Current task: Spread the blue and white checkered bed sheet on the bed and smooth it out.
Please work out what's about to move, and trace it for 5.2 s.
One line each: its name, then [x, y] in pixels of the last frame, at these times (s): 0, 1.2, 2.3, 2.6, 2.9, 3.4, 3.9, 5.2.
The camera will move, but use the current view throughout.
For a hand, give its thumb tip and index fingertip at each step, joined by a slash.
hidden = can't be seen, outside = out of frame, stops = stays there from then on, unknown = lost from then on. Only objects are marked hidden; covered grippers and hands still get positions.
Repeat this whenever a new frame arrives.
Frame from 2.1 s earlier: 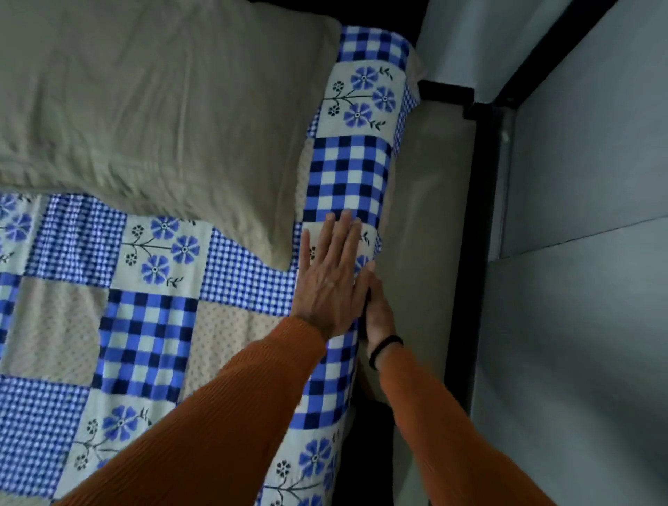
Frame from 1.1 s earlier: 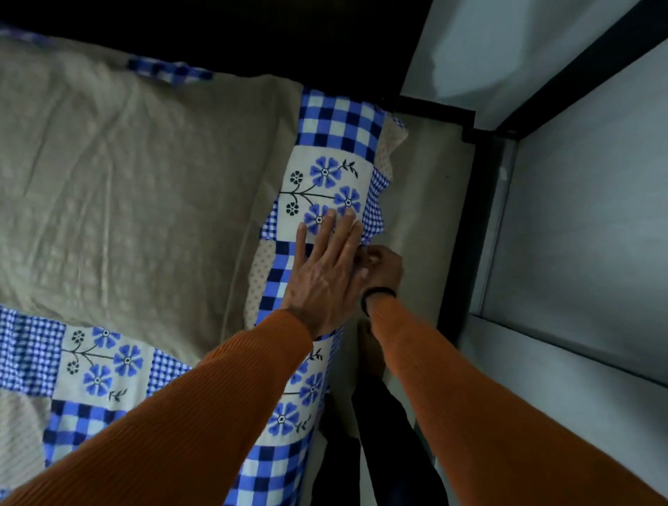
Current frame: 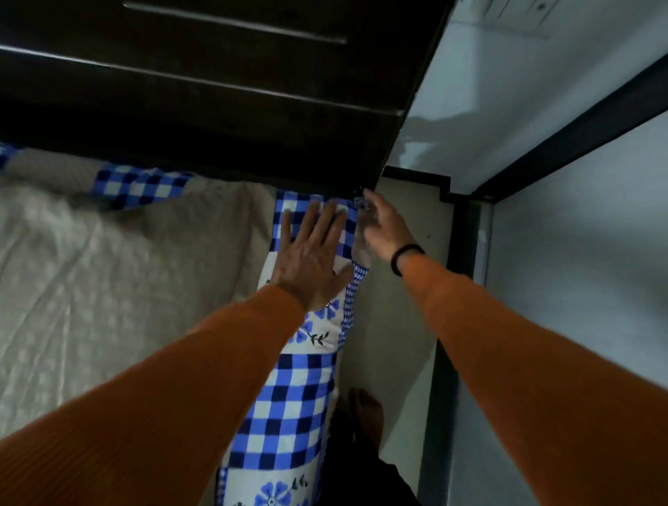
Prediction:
blue and white checkered bed sheet: [287, 396] [292, 393] outside outside outside [40, 306] [65, 300] [63, 298]
beige pillow: [89, 292] [89, 292] [43, 313] outside outside stops
left hand: [356, 263]/[338, 208] [345, 231]/[331, 198] outside outside outside [218, 289]/[177, 276] [180, 271]/[139, 269] [98, 284]/[76, 284]
right hand: [357, 225]/[362, 200] [347, 242]/[338, 248] outside/[12, 244] outside [22, 432]/[18, 390] [220, 187]/[251, 177] [256, 177]/[296, 195] [139, 270]/[108, 238]

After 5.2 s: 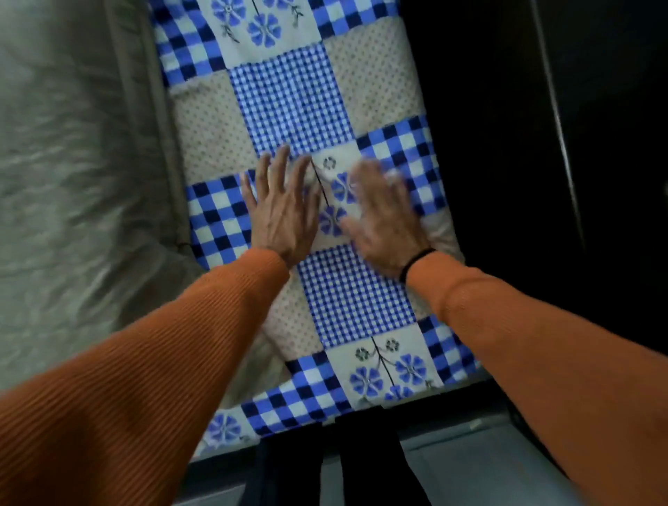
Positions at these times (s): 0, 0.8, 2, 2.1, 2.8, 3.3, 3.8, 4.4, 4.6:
blue and white checkered bed sheet: [303, 188] [253, 21] outside outside outside outside outside outside outside
beige pillow: [68, 203] [68, 203] [48, 235] [25, 230] [333, 151] [309, 147] stops
left hand: [316, 187]/[304, 159] outside outside outside [242, 174]/[211, 210] [196, 387]/[186, 377] [154, 447]/[156, 430] [93, 440]/[74, 472] [46, 388]/outside
right hand: [345, 215]/[359, 167] outside [21, 263]/[106, 199] [27, 249]/[96, 173] [377, 181]/[428, 145] [192, 358]/[196, 337] [196, 423]/[210, 410] [83, 186]/[79, 121] [92, 380]/[46, 352]

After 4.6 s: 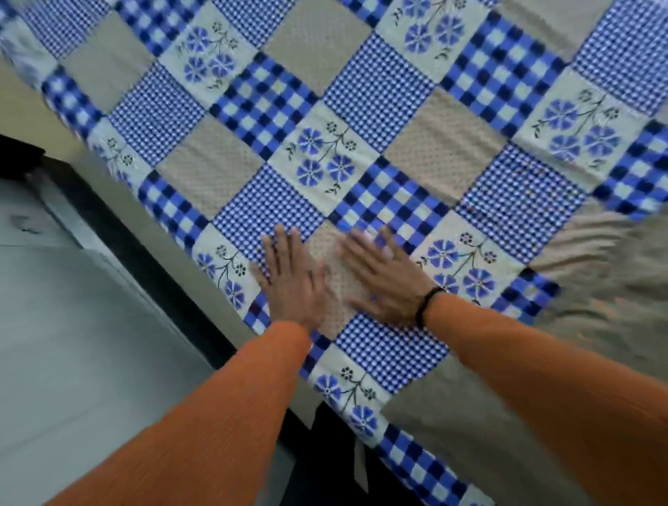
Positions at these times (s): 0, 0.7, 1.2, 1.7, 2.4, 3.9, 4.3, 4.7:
blue and white checkered bed sheet: [334, 167] [404, 92] [421, 79] [397, 66] [287, 23] outside outside outside
left hand: [318, 260]/[290, 232] [554, 111]/[544, 69] [582, 103]/[577, 35] [469, 11]/outside outside [19, 54]/[17, 41] outside outside
right hand: [348, 296]/[346, 245] [556, 155]/[590, 109] outside outside outside [39, 112]/[37, 73] outside outside

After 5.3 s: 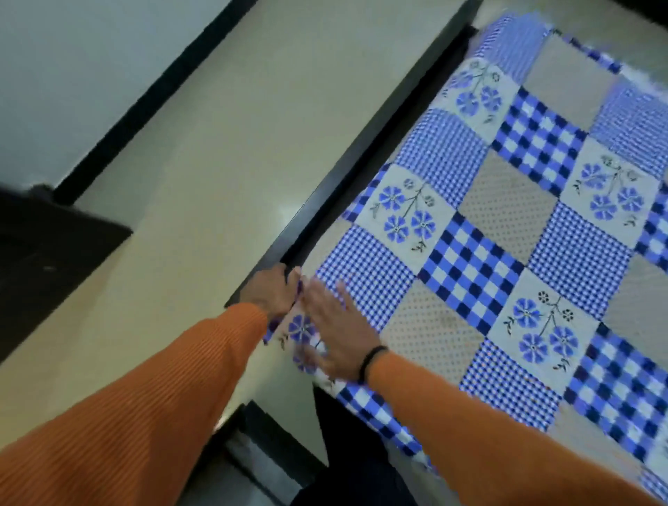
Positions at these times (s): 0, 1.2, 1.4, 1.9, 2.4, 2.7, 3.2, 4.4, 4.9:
blue and white checkered bed sheet: [522, 271] [617, 155] [614, 127] outside outside outside outside outside outside
left hand: [297, 267]/[284, 277] [469, 57]/[496, 48] [468, 21]/[499, 8] [537, 28]/[566, 17] [532, 49]/[521, 60] [567, 22]/[531, 58] outside outside outside
right hand: [301, 342]/[307, 291] [518, 134]/[553, 162] [467, 59]/[499, 60] [535, 168]/[558, 186] [595, 28]/[616, 54] [602, 47]/[605, 69] outside outside outside

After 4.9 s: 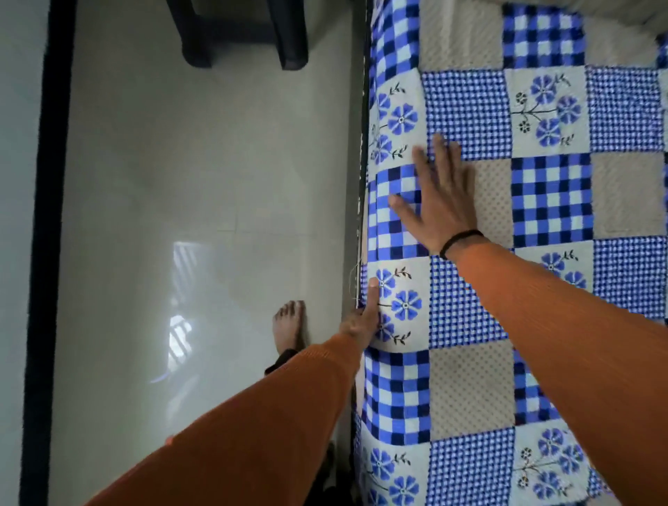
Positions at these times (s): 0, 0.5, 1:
blue and white checkered bed sheet: [522, 271] [551, 175] [592, 111]
left hand: [386, 283]/[381, 313] [379, 144]/[368, 170] [334, 24]/[322, 43]
right hand: [393, 198]/[418, 151] [404, 156]/[436, 115] [357, 62]/[366, 55]

